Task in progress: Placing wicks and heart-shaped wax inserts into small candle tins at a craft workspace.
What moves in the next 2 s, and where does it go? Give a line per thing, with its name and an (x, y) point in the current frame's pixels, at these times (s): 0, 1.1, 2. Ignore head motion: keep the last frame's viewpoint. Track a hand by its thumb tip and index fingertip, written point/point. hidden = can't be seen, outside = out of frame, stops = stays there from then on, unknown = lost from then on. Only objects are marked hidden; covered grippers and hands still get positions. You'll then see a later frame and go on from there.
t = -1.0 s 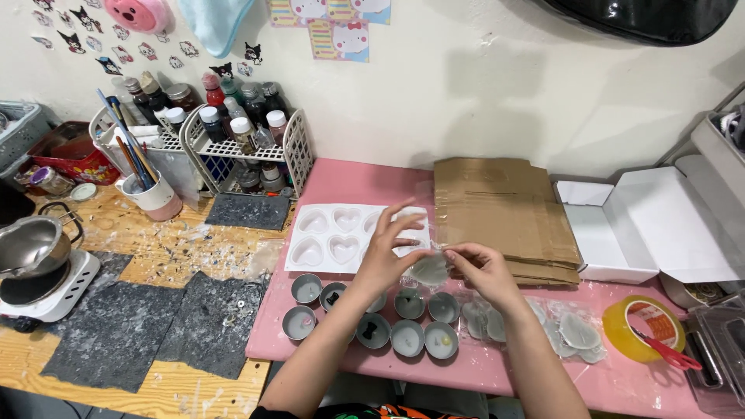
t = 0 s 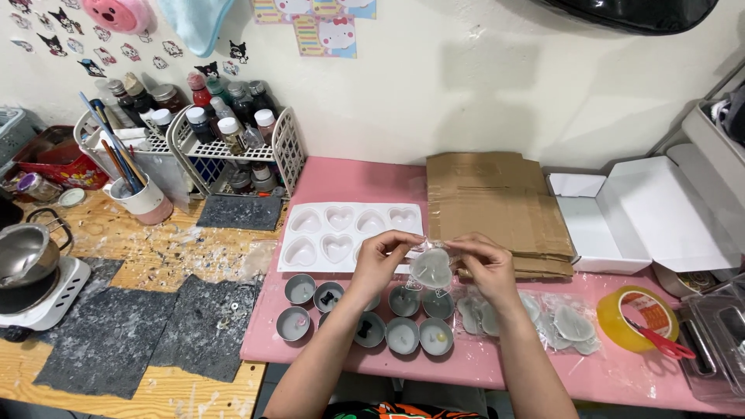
heart-shaped wax piece in clear plastic bag: (431, 268) (454, 291) (555, 309)
left hand: (408, 244)/(419, 240) (444, 267)/(440, 260) (448, 327)/(453, 307)
right hand: (461, 252)/(452, 242) (472, 278)/(471, 268) (541, 306)/(563, 289)

